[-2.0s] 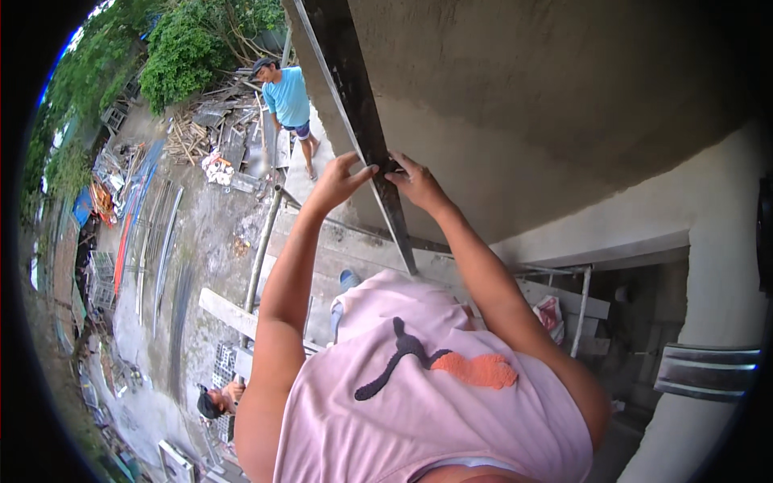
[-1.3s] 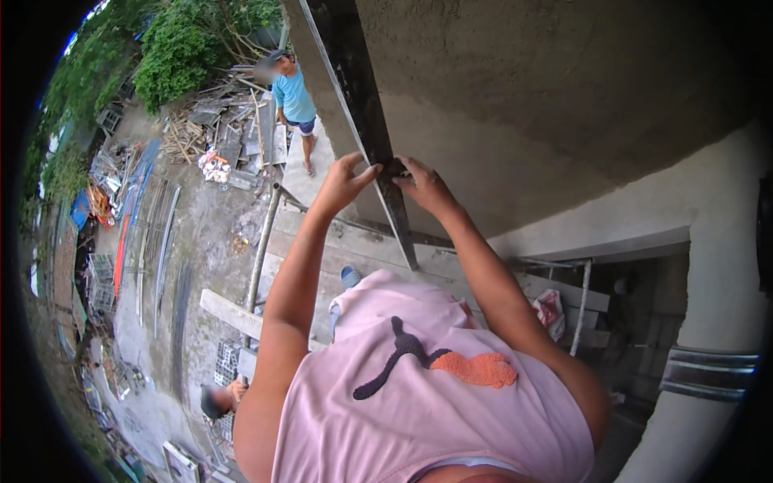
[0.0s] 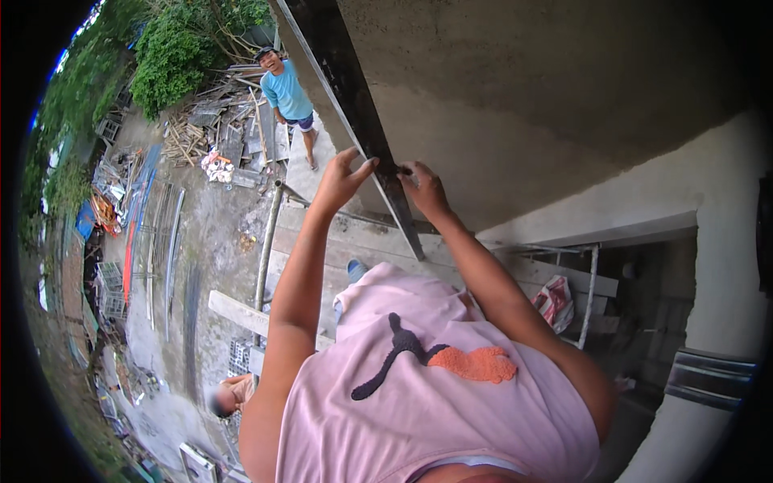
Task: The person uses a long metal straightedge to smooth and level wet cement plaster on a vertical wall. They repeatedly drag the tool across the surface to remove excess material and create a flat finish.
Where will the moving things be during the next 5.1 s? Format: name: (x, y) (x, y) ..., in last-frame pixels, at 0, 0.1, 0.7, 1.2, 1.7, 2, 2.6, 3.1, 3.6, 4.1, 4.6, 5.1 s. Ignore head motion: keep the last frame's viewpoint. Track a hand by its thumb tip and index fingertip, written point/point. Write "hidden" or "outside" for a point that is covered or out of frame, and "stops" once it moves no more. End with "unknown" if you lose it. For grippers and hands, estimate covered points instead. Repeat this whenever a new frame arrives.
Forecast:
long metal straightedge: (366, 133) (368, 132) (366, 131) (337, 106) (335, 20) (282, 43) (284, 68) (273, 64) (340, 63) (447, 61) (564, 18) outside
left hand: (372, 163)/(367, 155) (373, 163)/(369, 155) (374, 161)/(368, 154) (370, 162)/(362, 156) (356, 153)/(347, 153) (346, 145)/(341, 145) (335, 143)/(322, 139) (370, 163)/(345, 158) (434, 174)/(424, 175) (497, 139)/(490, 133) (580, 75)/(573, 62) (571, 55)/(562, 44)
right hand: (400, 177)/(404, 165) (402, 176)/(406, 166) (394, 171)/(399, 157) (399, 184)/(403, 171) (469, 191)/(476, 188) (503, 270)/(506, 267) (502, 277)/(512, 267) (482, 167)/(481, 153) (479, 181)/(472, 166) (501, 216)/(491, 205) (508, 215)/(500, 218) (513, 175)/(498, 181)

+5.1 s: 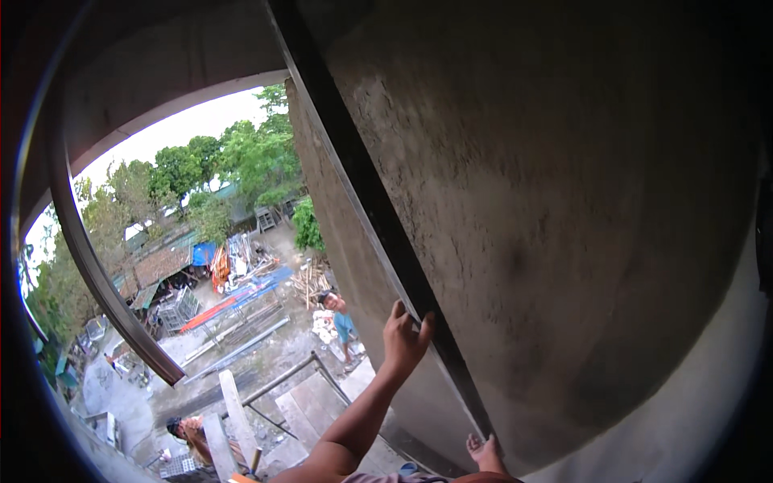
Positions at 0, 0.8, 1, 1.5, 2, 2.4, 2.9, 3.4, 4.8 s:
long metal straightedge: (393, 248) (409, 261) (419, 259) (418, 272) (434, 326) (423, 310) (409, 285) (399, 268) (480, 345)
left hand: (430, 316)/(423, 307) (436, 317)/(430, 312) (439, 315)/(428, 317) (432, 312)/(422, 311) (409, 261)/(400, 263) (394, 232)/(387, 231) (394, 237)/(388, 246) (399, 247)/(394, 252) (346, 146)/(343, 137)
right hand: (493, 434)/(475, 435) (492, 432)/(484, 429) (491, 433)/(484, 430) (494, 429)/(486, 425) (493, 426)/(486, 423) (504, 430)/(495, 428) (495, 424)/(485, 421) (493, 425)/(486, 421) (528, 412)/(517, 409)

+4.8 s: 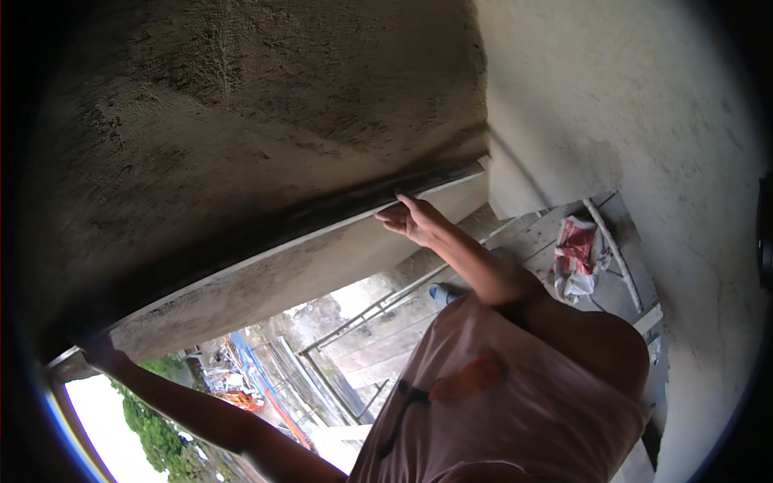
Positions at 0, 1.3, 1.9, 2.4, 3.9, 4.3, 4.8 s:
long metal straightedge: (280, 235) (161, 208) (214, 102) (319, 103) (309, 301) (296, 324) (259, 352)
left hand: (84, 334)/(78, 330) (231, 217)/(233, 241) (347, 172)/(330, 196) (366, 169)/(344, 183) (412, 350)/(397, 353) (408, 356)/(392, 360) (430, 381)/(417, 389)
right hand: (399, 194)/(390, 201) (408, 220)/(428, 198) (410, 217)/(420, 204) (391, 182)/(394, 163) (375, 358)/(367, 345) (373, 369)/(365, 357) (353, 379)/(347, 364)

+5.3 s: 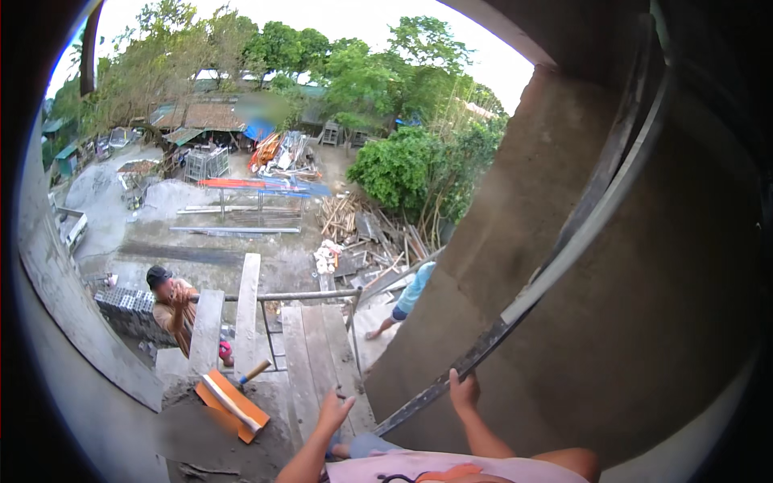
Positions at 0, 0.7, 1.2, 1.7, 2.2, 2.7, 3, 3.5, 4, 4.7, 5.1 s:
long metal straightedge: (550, 272) (590, 328) (634, 376) (638, 325) (599, 323) (557, 315) (478, 280) (434, 280) (443, 282) (473, 296) (482, 314)
left hand: (356, 400)/(340, 387) (489, 310)/(498, 286) (522, 276)/(543, 254) (566, 255)/(578, 255) (550, 286)/(562, 292) (508, 276)/(512, 276) (468, 248)/(476, 248) (442, 205)/(449, 202) (443, 226)/(440, 234) (471, 231)/(460, 234) (467, 228)/(459, 232)
right hand: (453, 372)/(465, 368) (457, 396)/(468, 397) (455, 429)/(465, 438) (438, 460)/(444, 473) (417, 462)/(423, 473) (419, 466)/(428, 475) (419, 449)/(430, 465) (432, 440)/(431, 433) (463, 392)/(456, 392) (485, 379)/(478, 379) (492, 373)/(482, 377)

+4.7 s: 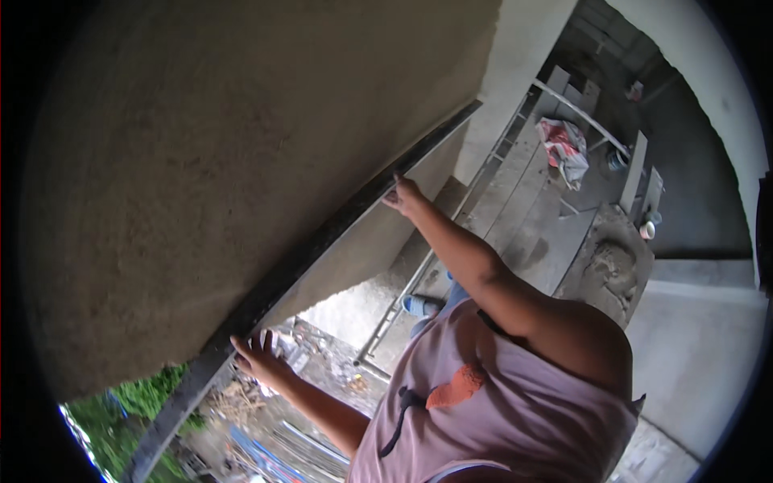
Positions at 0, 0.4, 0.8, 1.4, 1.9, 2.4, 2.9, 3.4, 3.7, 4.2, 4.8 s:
long metal straightedge: (308, 254) (332, 225) (347, 203) (355, 176) (340, 183) (329, 223) (328, 210) (323, 196) (342, 164) (347, 143) (343, 109)
left hand: (232, 334)/(238, 339) (228, 340)/(233, 341) (230, 341)/(223, 341) (197, 358)/(197, 353) (210, 348)/(212, 344) (226, 353)/(231, 345) (221, 352)/(228, 342) (204, 360)/(211, 346) (204, 363)/(210, 348) (200, 363)/(208, 344) (187, 359)/(194, 339)
right hand: (396, 171)/(391, 178) (393, 166)/(394, 175) (409, 145)/(411, 156) (391, 136)/(404, 143) (385, 130)/(388, 141) (401, 143)/(405, 149) (403, 128)/(410, 137) (405, 108)/(409, 117) (402, 98)/(408, 107) (403, 81)/(412, 92) (400, 52)/(413, 62)

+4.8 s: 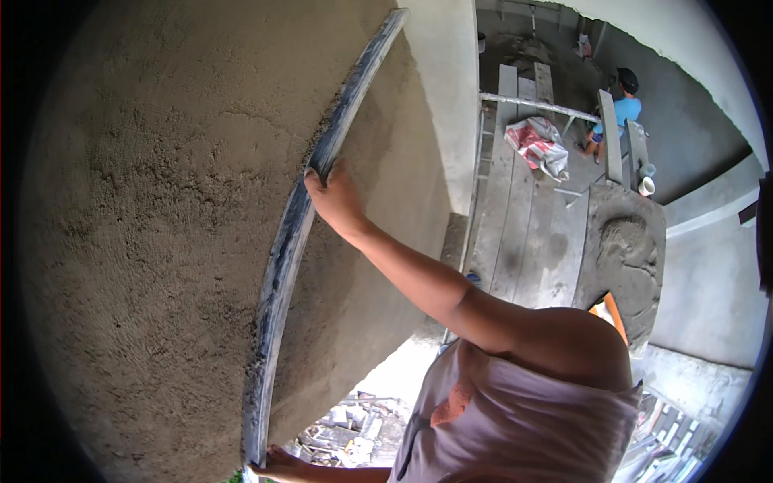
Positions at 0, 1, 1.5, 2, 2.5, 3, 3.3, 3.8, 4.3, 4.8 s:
long metal straightedge: (290, 239) (329, 264) (326, 258) (311, 245) (294, 238) (281, 230) (270, 225) (246, 212) (187, 194) (289, 224)
left hand: (245, 459)/(248, 443) (273, 447)/(279, 434) (273, 447)/(278, 436) (269, 453)/(273, 440) (255, 457)/(257, 443) (246, 460)/(248, 446) (244, 462)/(245, 448) (236, 469)/(239, 458) (231, 473)/(231, 459) (274, 464)/(277, 458)
right hand: (309, 172)/(329, 170) (350, 202)/(362, 200) (343, 199)/(361, 195) (328, 190)/(347, 185) (311, 180)/(336, 170) (297, 172)/(323, 165) (285, 162)/(312, 153) (262, 152)/(295, 139) (200, 122)/(237, 103) (299, 176)/(318, 159)

